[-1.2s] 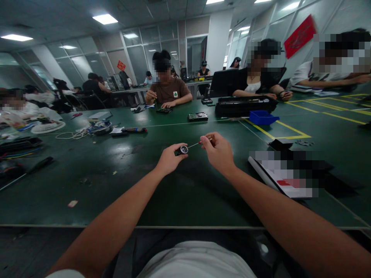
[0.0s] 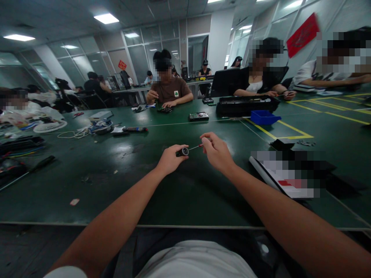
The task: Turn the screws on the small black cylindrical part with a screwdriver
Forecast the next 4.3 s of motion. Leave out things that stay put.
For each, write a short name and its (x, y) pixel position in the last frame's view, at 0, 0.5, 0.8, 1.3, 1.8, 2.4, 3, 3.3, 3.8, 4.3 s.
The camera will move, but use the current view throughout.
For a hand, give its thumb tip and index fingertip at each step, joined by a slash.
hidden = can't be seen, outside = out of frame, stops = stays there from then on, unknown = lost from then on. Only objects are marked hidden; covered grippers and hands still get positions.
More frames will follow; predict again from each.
right hand: (203, 139)/(199, 140) (209, 134)/(206, 139) (208, 133)/(207, 138) (204, 135)/(203, 141) (203, 137)/(201, 144) (203, 138)/(203, 138) (209, 133)/(207, 137) (205, 136)/(203, 139) (207, 135)/(206, 137) (208, 134)/(206, 137)

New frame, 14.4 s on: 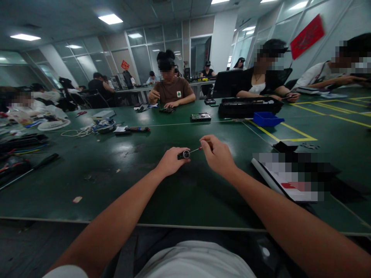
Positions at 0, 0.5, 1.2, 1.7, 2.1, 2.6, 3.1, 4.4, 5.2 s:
right hand: (202, 142)/(199, 143) (203, 142)/(202, 139) (208, 136)/(206, 140) (204, 142)/(202, 146) (205, 142)/(199, 141) (210, 134)/(208, 141) (205, 137)/(204, 140) (205, 138)/(203, 140) (208, 136)/(205, 141)

